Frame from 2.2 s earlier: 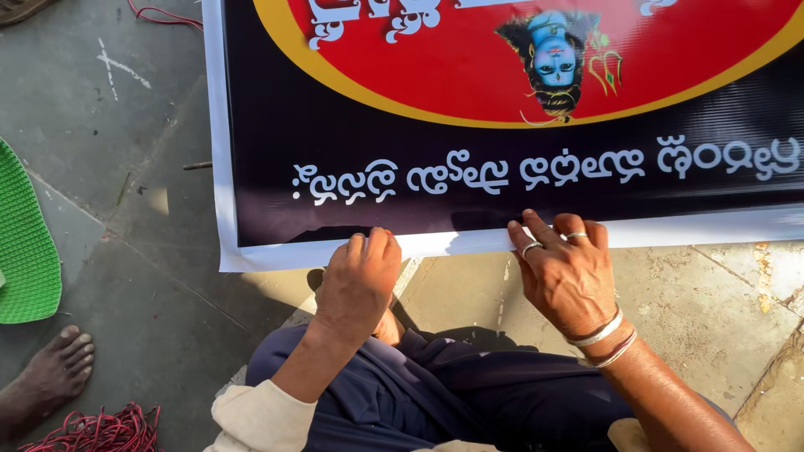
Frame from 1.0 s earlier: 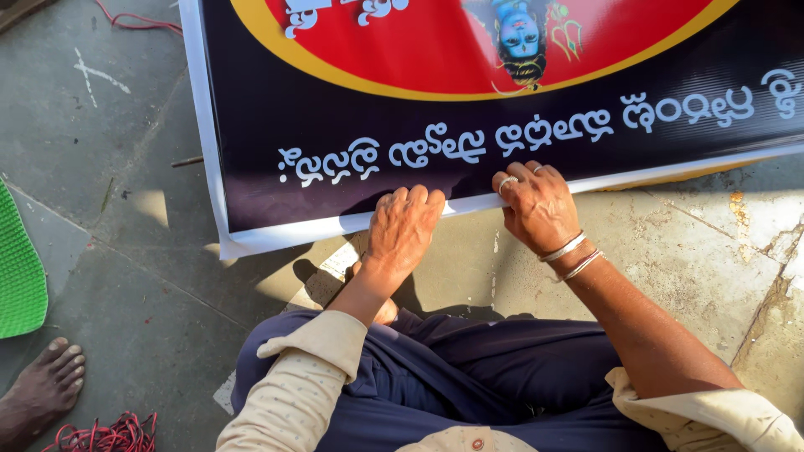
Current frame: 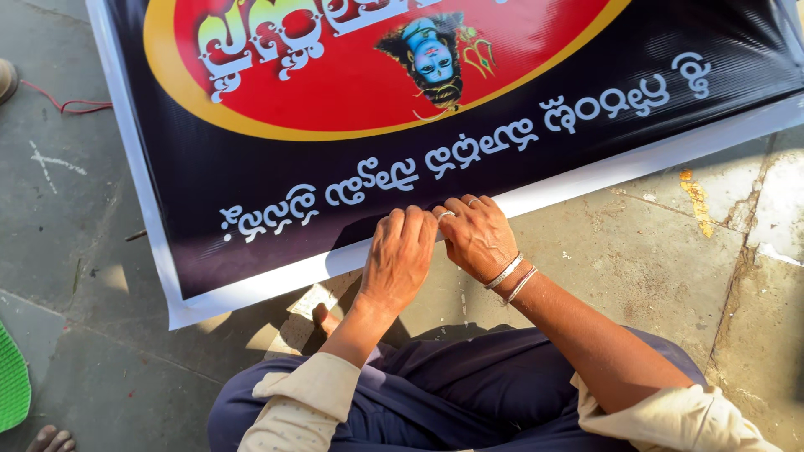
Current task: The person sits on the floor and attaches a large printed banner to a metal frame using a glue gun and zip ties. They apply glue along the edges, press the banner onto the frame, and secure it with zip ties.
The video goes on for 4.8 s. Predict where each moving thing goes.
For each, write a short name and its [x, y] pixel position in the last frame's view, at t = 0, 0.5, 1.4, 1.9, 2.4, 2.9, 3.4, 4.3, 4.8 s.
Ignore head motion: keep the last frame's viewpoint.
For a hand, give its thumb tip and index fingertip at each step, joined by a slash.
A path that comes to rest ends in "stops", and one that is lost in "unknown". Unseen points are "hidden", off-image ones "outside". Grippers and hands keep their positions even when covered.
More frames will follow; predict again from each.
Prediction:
large printed banner: [408, 126] [424, 116] [414, 126] [413, 126] [411, 125] [413, 124] [417, 121] [421, 110] [430, 113]
small white glue bottle: hidden hidden [556, 193] [527, 193] [580, 172] [672, 140] [774, 107] outside hidden
left hand: [420, 235]/[425, 215] [434, 227]/[442, 219] [433, 195]/[432, 204] [440, 189]/[431, 205] [436, 189]/[424, 207] [434, 185]/[420, 204] [432, 184]/[421, 203] [446, 176]/[429, 197] [465, 211]/[439, 205]
right hand: [449, 227]/[437, 215] [542, 410]/[527, 394] [547, 206]/[549, 183] [510, 205]/[517, 184] [560, 180]/[574, 163] [651, 145]/[666, 127] [750, 109]/[766, 98] outside [724, 418]/[671, 344]

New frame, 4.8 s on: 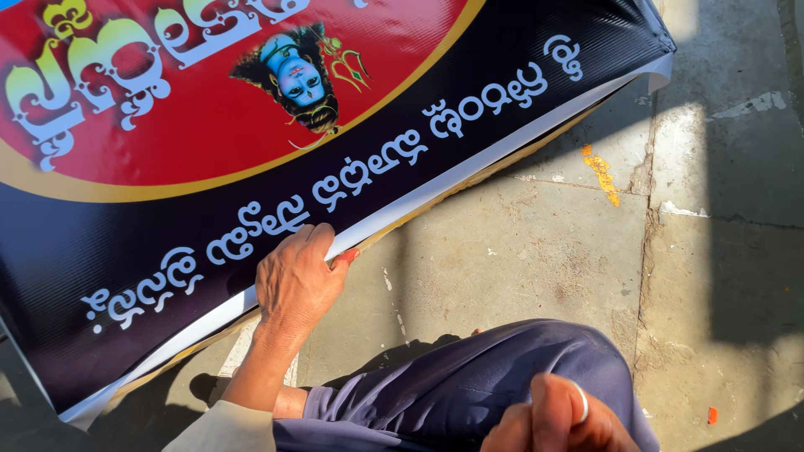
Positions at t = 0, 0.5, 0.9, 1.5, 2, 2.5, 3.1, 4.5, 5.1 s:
left hand: [354, 253]/[324, 253] [358, 250]/[328, 254] [341, 254]/[339, 261] [348, 258]/[346, 271] [420, 219]/[416, 235] [432, 216]/[431, 214] [431, 214]/[429, 215] [417, 228]/[411, 242] [418, 221]/[452, 196]
right hand: outside/[531, 408] [445, 209]/[446, 173] [463, 184]/[451, 178] [459, 187]/[455, 190] [460, 192]/[457, 192] [513, 161]/[508, 160] [521, 162]/[519, 154] [396, 133]/[396, 59] [509, 54]/outside

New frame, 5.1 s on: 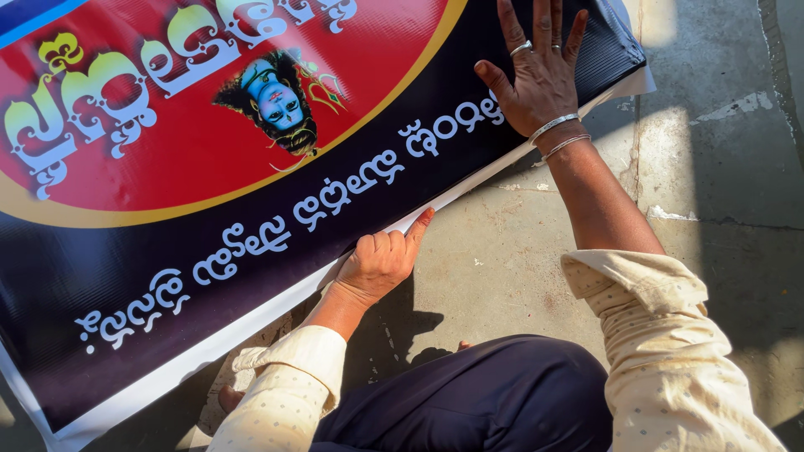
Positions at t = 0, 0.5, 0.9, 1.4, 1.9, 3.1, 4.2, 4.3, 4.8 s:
left hand: [398, 234]/[428, 209] [401, 232]/[429, 208] [401, 233]/[431, 208] [402, 232]/[432, 208] [404, 232]/[433, 207] [403, 238]/[426, 212] [401, 240]/[406, 228] stops
right hand: [477, 71]/outside [526, 33]/outside [545, 24]/outside [531, 34]/outside [526, 38]/outside [419, 131]/[436, 57] [338, 183]/[356, 103] [334, 188]/[345, 109] [303, 205]/[311, 125]

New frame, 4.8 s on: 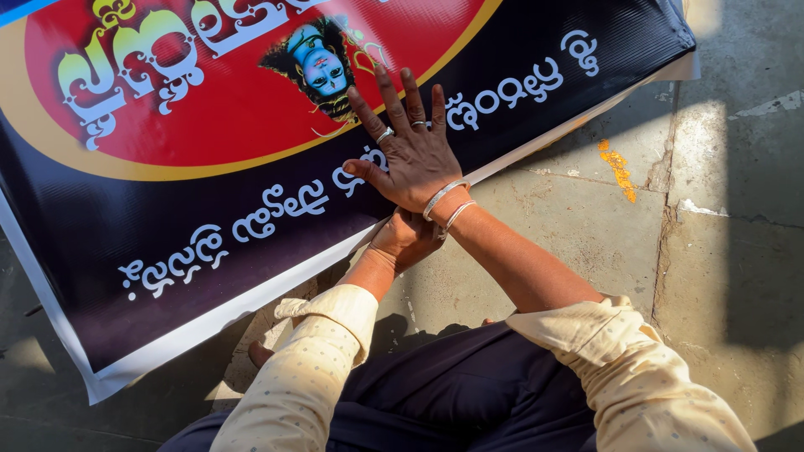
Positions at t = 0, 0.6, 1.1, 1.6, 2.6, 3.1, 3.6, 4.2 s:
large printed banner: [308, 143] [309, 147] [299, 151] [290, 156] [238, 166] [227, 176] [240, 168] [252, 166]
small white glue bottle: hidden hidden hidden hidden hidden [241, 382] [176, 340] [160, 343]
left hand: [440, 211]/[443, 192] [413, 236]/[409, 229] [249, 299]/[248, 286] [197, 337]/[194, 322] [162, 311]/[173, 314] [149, 326]/[160, 327] [168, 305]/[179, 301] [172, 298]/[181, 299]
right hand: [347, 165]/[358, 86] [347, 153]/[371, 79] [344, 171]/[358, 99] [337, 206]/[332, 156] outside [250, 398]/[243, 375] [179, 352]/[164, 329] [158, 357]/[150, 335]

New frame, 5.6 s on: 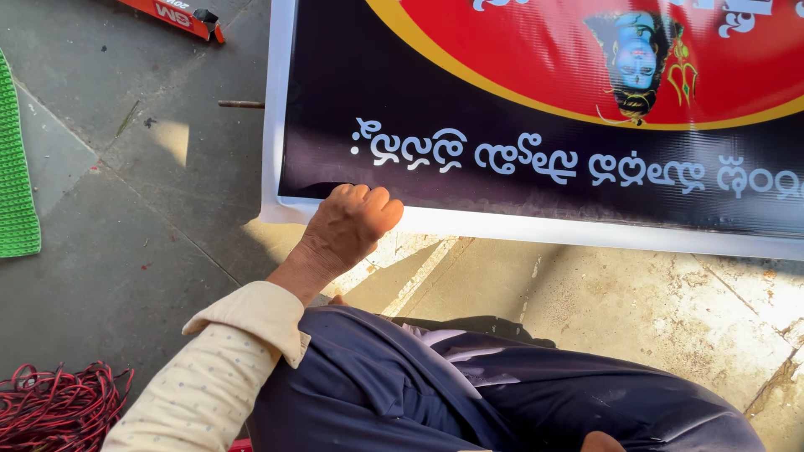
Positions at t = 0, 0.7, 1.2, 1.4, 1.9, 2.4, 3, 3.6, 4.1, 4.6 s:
left hand: [375, 207]/[370, 226] [386, 221]/[371, 239] [387, 220]/[374, 236] [386, 220]/[374, 236] [384, 219]/[369, 235] [405, 217]/[381, 222] [437, 151]/[413, 108] [406, 144]/[365, 90] [364, 136]/[306, 88] [380, 154]/[333, 105]
right hand: outside/[547, 411] [443, 235]/[433, 217] [430, 246]/[440, 226] [422, 205]/[426, 162] [405, 233]/[376, 182] [404, 221]/[385, 168] [433, 170]/[444, 106] [421, 170]/[447, 103] [447, 150]/[487, 91] [469, 134]/[510, 94]

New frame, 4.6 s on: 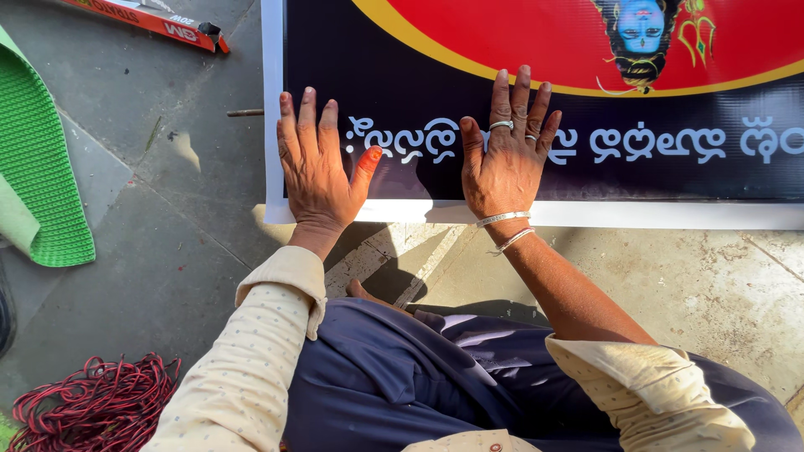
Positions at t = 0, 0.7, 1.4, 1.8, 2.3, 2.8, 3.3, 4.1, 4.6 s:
left hand: [378, 149]/[330, 105] [454, 155]/[449, 99] [462, 166]/[447, 108] [474, 170]/[459, 113] [536, 178]/[541, 122] [457, 237]/[467, 152] [366, 229]/[361, 157] [528, 232]/[544, 144] [496, 234]/[526, 160]
right hand: [464, 121]/[505, 75] [463, 126]/[492, 75] [541, 124]/[578, 69] [548, 127]/[584, 74] [558, 126]/[586, 74] [551, 129]/[592, 77] [545, 132]/[592, 79] [556, 135]/[598, 87] [561, 127]/[601, 82]

